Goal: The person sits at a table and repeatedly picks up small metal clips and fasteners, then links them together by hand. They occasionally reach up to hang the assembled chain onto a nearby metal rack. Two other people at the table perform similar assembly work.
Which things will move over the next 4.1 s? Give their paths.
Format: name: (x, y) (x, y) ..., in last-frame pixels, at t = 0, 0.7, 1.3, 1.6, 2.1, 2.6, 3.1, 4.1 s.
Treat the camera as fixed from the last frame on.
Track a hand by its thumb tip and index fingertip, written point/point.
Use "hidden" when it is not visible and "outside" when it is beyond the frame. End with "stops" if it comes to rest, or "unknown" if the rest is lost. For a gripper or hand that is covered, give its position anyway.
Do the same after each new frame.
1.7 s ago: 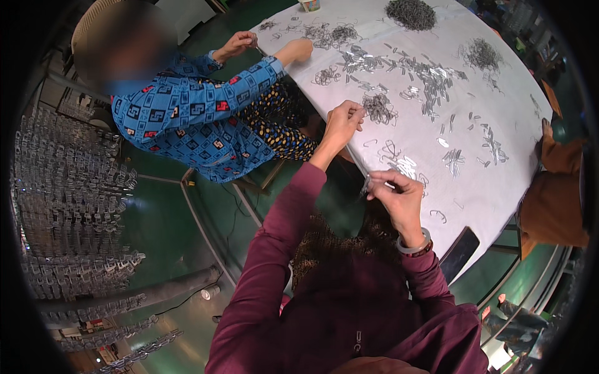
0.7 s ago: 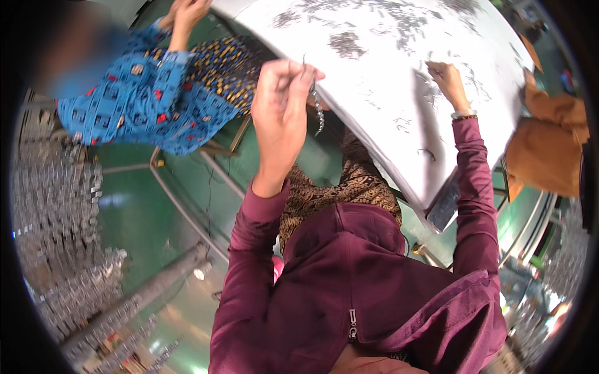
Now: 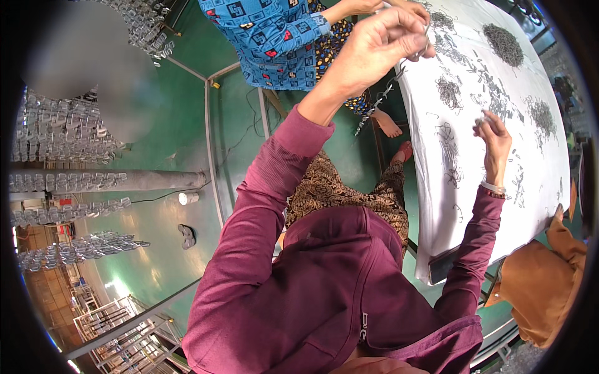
chain of metal clips and hooks: (388, 89) (401, 126) (403, 153) (409, 154) (414, 141) (312, 230) (103, 298) (43, 252)
left hand: (423, 41)/(422, 38) (391, 119)/(393, 118) (443, 113)/(442, 111) (436, 102)/(441, 98) (412, 135)/(414, 130) (355, 115)/(348, 106) unknown
right hand: (482, 122)/(482, 110) (413, 119)/(416, 105) (402, 154)/(407, 144) (411, 154)/(413, 142) (416, 141)/(419, 129) (444, 105)/(449, 80) (383, 122)/(379, 113) (379, 112)/(378, 109)

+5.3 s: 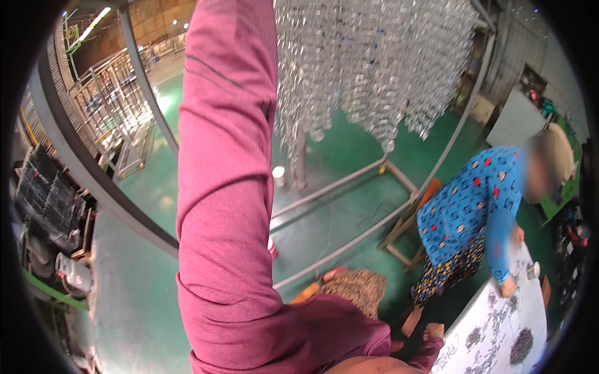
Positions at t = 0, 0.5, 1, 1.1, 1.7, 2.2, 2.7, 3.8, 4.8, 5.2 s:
chain of metal clips and hooks: hidden hidden hidden hidden hidden (245, 140) (249, 182) (280, 185) (325, 178) (312, 181)
right hand: (429, 325)/(426, 328) (431, 331)/(431, 329) (432, 327)/(431, 326) (431, 326)/(431, 326) (427, 325)/(428, 327) (428, 312)/(426, 312) (325, 138)/(328, 133) (333, 131)/(333, 130) (334, 156)/(334, 152) (325, 160)/(327, 153)

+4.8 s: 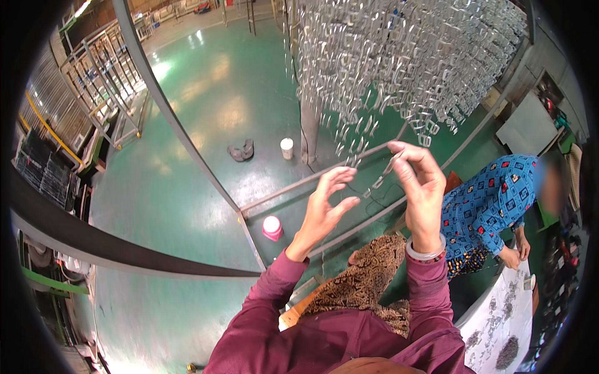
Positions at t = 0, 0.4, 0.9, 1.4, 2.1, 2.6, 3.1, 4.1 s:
chain of metal clips and hooks: (374, 185) (365, 192) (322, 181) (281, 14) (309, 4) hidden hidden hidden
left hand: (357, 195)/(350, 173) (376, 169)/(375, 154) (336, 37)/(335, 22) outside unknown
right hand: (395, 163)/(395, 158) (385, 167)/(388, 158) (464, 150)/(466, 130) (528, 143)/(524, 138) (562, 184)/(560, 179) (563, 224)/(559, 221) (563, 270)/(565, 261) outside

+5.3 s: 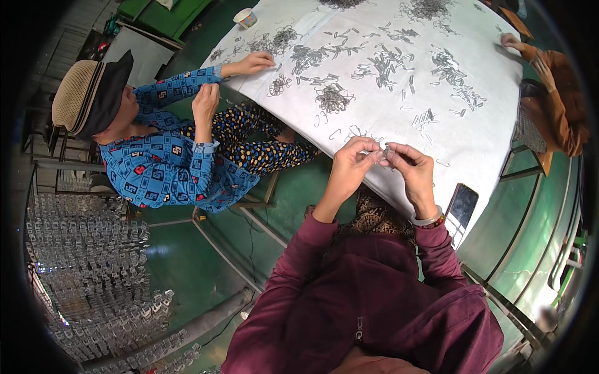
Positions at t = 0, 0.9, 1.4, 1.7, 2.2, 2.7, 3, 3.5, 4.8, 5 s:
short chain of metal clips and hooks: (384, 152) (385, 155) (393, 145) (388, 135) (381, 133) (362, 138) (351, 139) (355, 149) (361, 143) (350, 142)
left hand: (379, 154)/(379, 150) (379, 160)/(380, 158) (383, 154)/(380, 150) (366, 145)/(356, 125) (324, 116)/(322, 117) (357, 136)/(355, 130) (346, 137)/(345, 134) (346, 151)/(346, 148) (317, 114)/(314, 113) (336, 135)/(340, 133)
right hand: (390, 155)/(387, 145) (418, 133)/(416, 129) (399, 142)/(398, 131) (392, 131)/(392, 124) (384, 128)/(383, 120) (367, 147)/(364, 136) (432, 122)/(427, 113) (416, 130)/(413, 124) (364, 139)/(361, 131) (358, 141)/(355, 132)

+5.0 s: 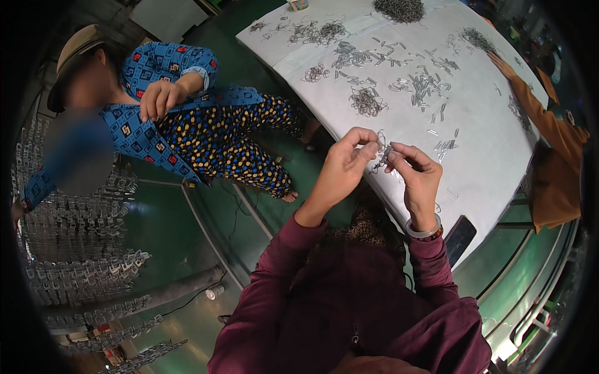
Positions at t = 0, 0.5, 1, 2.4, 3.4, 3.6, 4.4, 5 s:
short chain of metal clips and hooks: (385, 156) (367, 164) (345, 177) (374, 184) (353, 185) (355, 184) (346, 199) (359, 190)
left hand: (375, 145)/(377, 144) (358, 153)/(359, 148) (340, 170)/(340, 165) (359, 112)/(353, 100) (346, 190)/(344, 185) (352, 188)/(349, 182) (343, 192)/(343, 189) (350, 197)/(348, 193)
right hand: (392, 158)/(390, 148) (403, 159)/(404, 147) (438, 158)/(438, 152) (381, 179)/(380, 168) (357, 190)/(356, 179) (360, 188)/(359, 176) (427, 137)/(425, 134) (368, 188)/(364, 175)

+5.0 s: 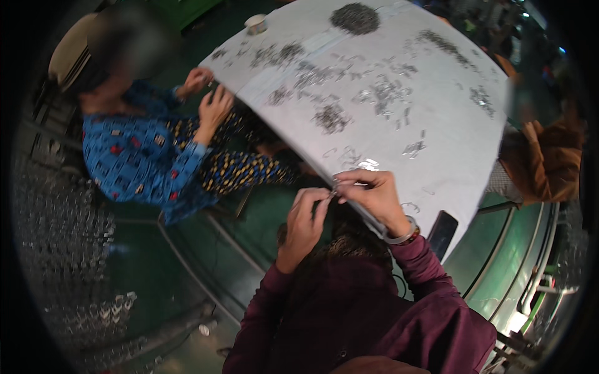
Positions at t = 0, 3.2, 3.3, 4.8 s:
short chain of metal clips and hooks: (334, 192) (326, 195) (322, 199) (319, 204)
left hand: (326, 200)/(324, 196) (321, 208)/(319, 202) (317, 210)/(315, 206) (306, 119)/(305, 116)
right hand: (342, 188)/(337, 177) (333, 195)/(328, 171) (331, 197)/(325, 179) (320, 205)/(316, 193)

